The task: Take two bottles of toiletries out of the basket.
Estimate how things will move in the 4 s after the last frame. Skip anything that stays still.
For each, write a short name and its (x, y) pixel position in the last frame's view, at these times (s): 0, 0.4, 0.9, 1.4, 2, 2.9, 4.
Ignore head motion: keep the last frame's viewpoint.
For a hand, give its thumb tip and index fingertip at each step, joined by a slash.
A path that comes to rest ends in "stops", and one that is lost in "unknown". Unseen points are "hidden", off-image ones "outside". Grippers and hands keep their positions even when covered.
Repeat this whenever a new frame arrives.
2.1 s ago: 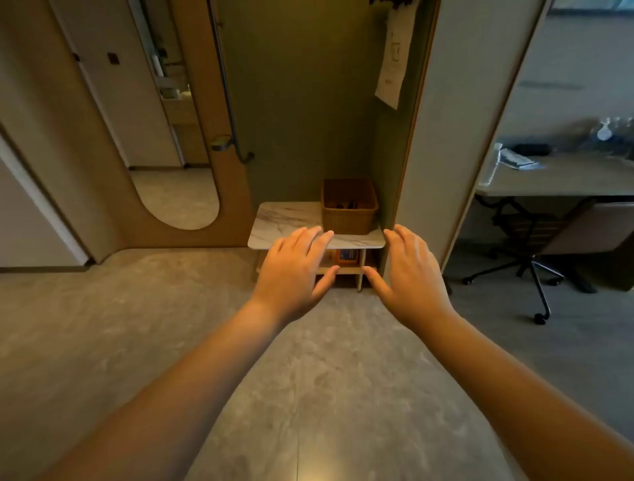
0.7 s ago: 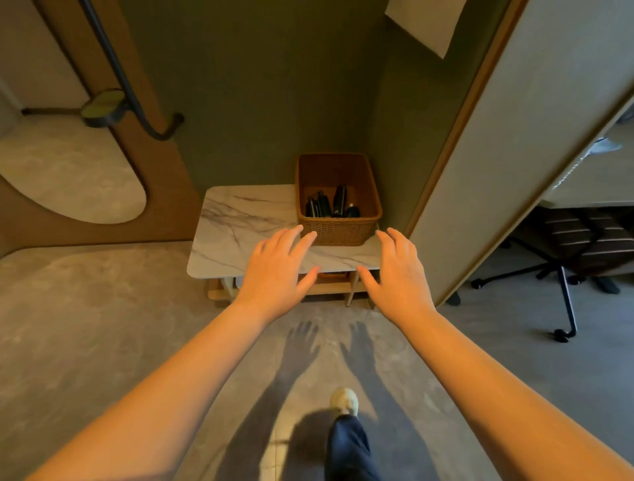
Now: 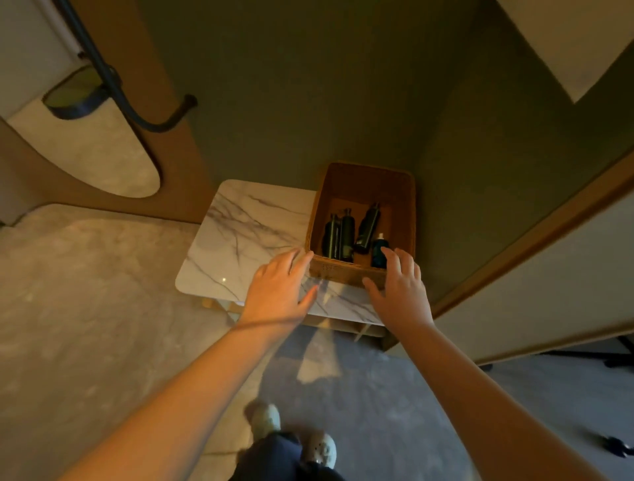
green conditioner pump bottle: (331, 239) (331, 239) (331, 239) (331, 239) (333, 236) (338, 234) (283, 188)
green shampoo pump bottle: (347, 237) (347, 237) (347, 237) (347, 237) (346, 238) (356, 238) (312, 181)
left hand: (316, 283)/(310, 250) (323, 233)/(317, 211) (330, 222)/(325, 206) (339, 233)/(331, 216) (342, 247)/(328, 231) (344, 243)/(326, 224) (297, 196)/(265, 159)
right hand: (366, 275)/(386, 244) (357, 234)/(373, 212) (346, 225)/(357, 207) (345, 231)/(352, 218) (342, 236)/(350, 222) (349, 233)/(364, 222) (303, 179)/(314, 144)

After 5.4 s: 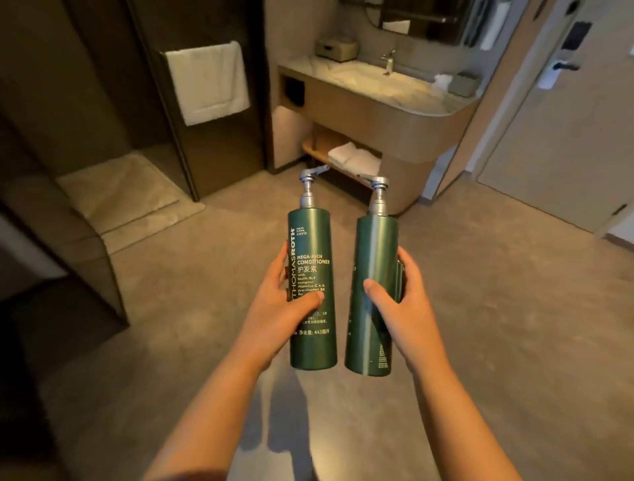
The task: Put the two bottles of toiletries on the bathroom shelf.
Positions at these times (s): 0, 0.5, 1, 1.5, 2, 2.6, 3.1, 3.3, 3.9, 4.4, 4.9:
green conditioner pump bottle: (311, 281) (157, 233) (136, 134) (117, 108) (92, 76) (76, 46) (37, 46) (13, 37) outside outside outside
green shampoo pump bottle: (373, 288) (204, 217) (173, 130) (144, 102) (121, 75) (97, 38) (58, 42) (32, 30) outside outside outside
left hand: (322, 296)/(293, 239) (170, 240)/(135, 210) (149, 139)/(113, 114) (125, 112)/(97, 95) (100, 78)/(74, 67) (84, 48)/(56, 40) (45, 48)/(18, 40) (19, 39)/outside outside outside outside
right hand: (363, 281)/(392, 242) (189, 213)/(202, 178) (162, 124)/(169, 100) (136, 99)/(138, 79) (113, 69)/(117, 57) (92, 34)/(90, 20) (53, 37)/(49, 27) (27, 27)/(22, 13) outside outside outside

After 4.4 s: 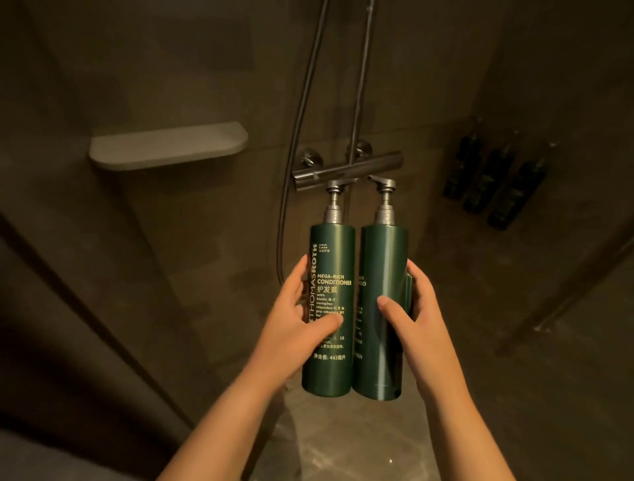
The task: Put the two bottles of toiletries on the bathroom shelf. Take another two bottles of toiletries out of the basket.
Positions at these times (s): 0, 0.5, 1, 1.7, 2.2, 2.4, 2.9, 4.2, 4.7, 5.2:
green conditioner pump bottle: (330, 301) (218, 202) (153, 88) (130, 50) (119, 54) (119, 53) (111, 55) (93, 52) (108, 48) hidden
green shampoo pump bottle: (381, 304) (265, 195) (209, 91) (195, 51) (181, 49) (182, 46) (169, 49) (140, 49) (150, 46) hidden
left hand: (345, 320)/(314, 251) (245, 229)/(194, 166) (188, 137)/(105, 49) (156, 93)/(71, 9) (147, 93)/(59, 21) (149, 99)/(68, 39) (145, 126)/(99, 74) (127, 129)/(86, 81) (153, 187)/(116, 170) outside
right hand: (379, 297)/(399, 253) (271, 204)/(285, 152) (213, 109)/(222, 47) (190, 77)/(199, 19) (179, 74)/(189, 18) (186, 103)/(209, 39) (184, 126)/(189, 75) (155, 125)/(161, 94) (163, 168)/(141, 136) outside

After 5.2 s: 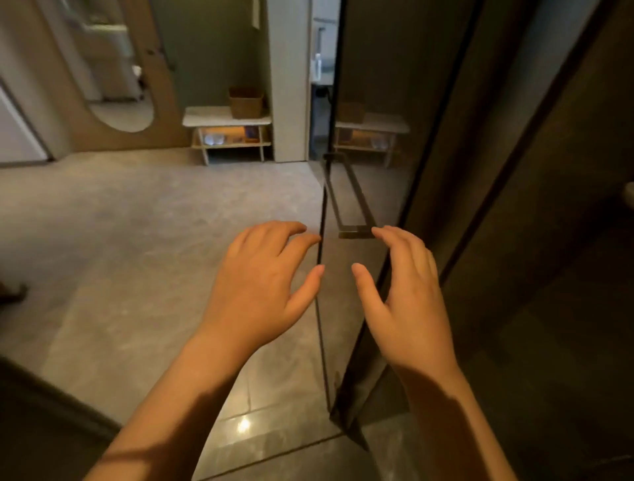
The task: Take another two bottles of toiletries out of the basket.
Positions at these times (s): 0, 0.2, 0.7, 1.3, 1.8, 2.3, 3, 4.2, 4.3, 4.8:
left hand: (317, 262)/(309, 240) (210, 265)/(207, 244) (173, 191)/(162, 174) (203, 132)/(192, 117) (202, 107)/(198, 102) (227, 90)/(226, 87) (241, 72)/(238, 70) (240, 61)/(239, 60) stops
right hand: (356, 265)/(371, 226) (263, 270)/(282, 226) (224, 193)/(234, 166) (235, 125)/(241, 111) (235, 107)/(242, 97) (248, 90)/(255, 83) (257, 74)/(262, 70) (252, 63)/(256, 59) stops

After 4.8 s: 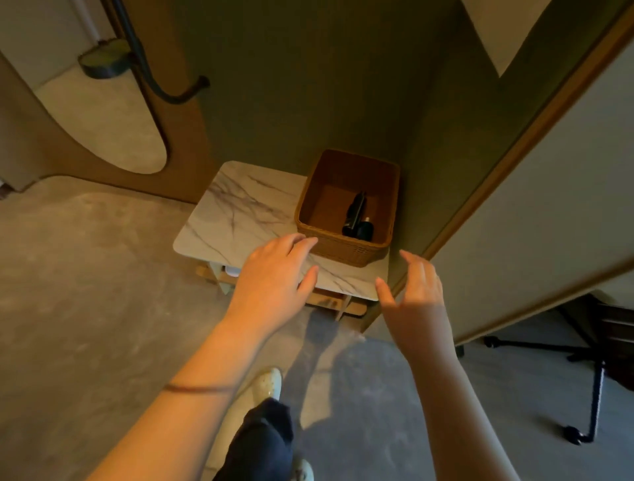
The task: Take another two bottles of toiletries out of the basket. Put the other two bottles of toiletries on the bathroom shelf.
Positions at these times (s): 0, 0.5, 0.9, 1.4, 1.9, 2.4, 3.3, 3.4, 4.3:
tall green pump bottle: (354, 214) (354, 214) (354, 214) (354, 214) (356, 209) (353, 211) (340, 204) (339, 194) (198, 123)
blue bottle with white pump: (365, 231) (365, 231) (365, 231) (365, 231) (363, 228) (361, 227) (361, 214) (361, 203) (246, 111)
left hand: (315, 264)/(314, 236) (326, 176)/(326, 164) (333, 183)/(333, 171) (343, 203)/(343, 192) (355, 220)/(352, 209) (353, 220)/(347, 205) (341, 215)/(330, 196) (341, 206)/(328, 185) (225, 143)/(176, 110)
right hand: (378, 279)/(401, 249) (360, 193)/(379, 174) (357, 201)/(372, 181) (356, 219)/(366, 206) (357, 233)/(368, 221) (354, 230)/(367, 218) (354, 219)/(367, 205) (352, 209)/(367, 193) (240, 138)/(247, 87)

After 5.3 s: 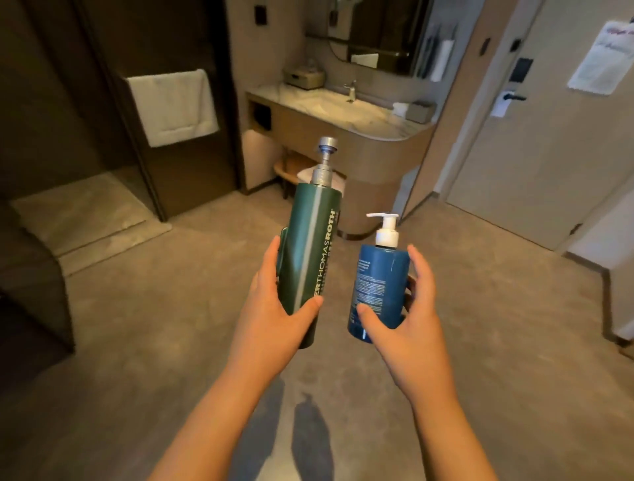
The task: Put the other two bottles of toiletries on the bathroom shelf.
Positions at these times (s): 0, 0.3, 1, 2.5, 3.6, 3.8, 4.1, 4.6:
tall green pump bottle: (310, 256) (192, 221) (122, 145) (34, 53) outside outside outside outside
blue bottle with white pump: (378, 288) (262, 239) (171, 155) (72, 63) outside outside outside outside
left hand: (323, 297)/(278, 230) (222, 259)/(163, 208) (146, 175)/(95, 146) (54, 77)/(16, 55) outside outside outside outside
right hand: (357, 307)/(414, 249) (249, 260)/(276, 202) (164, 167)/(175, 128) (68, 72)/(72, 47) outside outside outside outside

